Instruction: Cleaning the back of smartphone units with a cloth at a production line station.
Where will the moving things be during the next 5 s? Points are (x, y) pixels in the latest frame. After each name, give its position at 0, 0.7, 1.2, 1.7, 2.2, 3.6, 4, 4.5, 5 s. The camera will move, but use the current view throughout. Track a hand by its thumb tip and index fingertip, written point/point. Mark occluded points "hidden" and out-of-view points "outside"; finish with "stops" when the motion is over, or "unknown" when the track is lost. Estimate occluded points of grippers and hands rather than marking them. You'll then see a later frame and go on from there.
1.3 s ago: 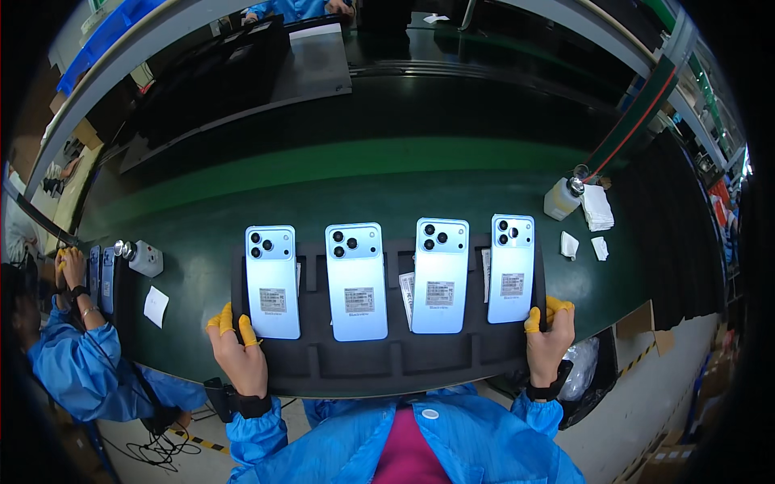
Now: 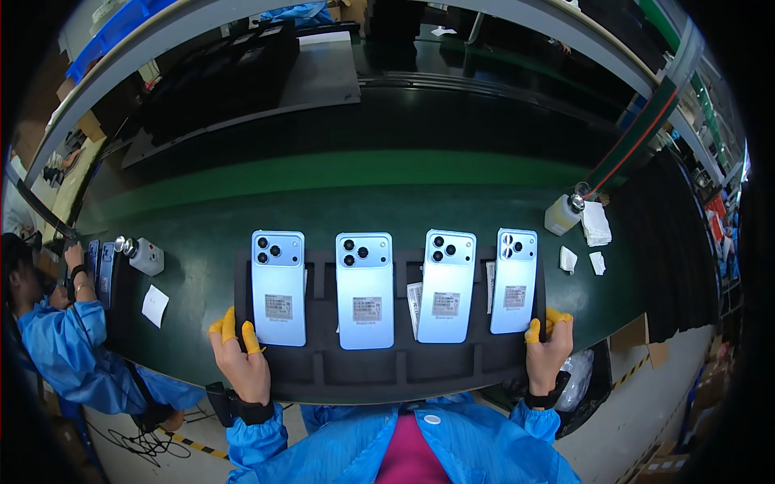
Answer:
white wiping cloth: hidden hidden outside outside (411, 249) (390, 276) (419, 247) (470, 130) outside
left hand: (246, 326)/(232, 311) (250, 324)/(237, 310) (266, 330)/(251, 316) (273, 336)/(257, 318) (322, 360)/(321, 324) (367, 378)/(375, 342) (368, 376)/(373, 341) (367, 368)/(374, 332) (364, 364)/(372, 331)
right hand: (534, 324)/(546, 316) (535, 322)/(546, 314) (592, 61)/(592, 35) outside (410, 260)/(405, 243) (407, 292)/(392, 284) (434, 263)/(421, 246) (509, 136)/(479, 113) outside

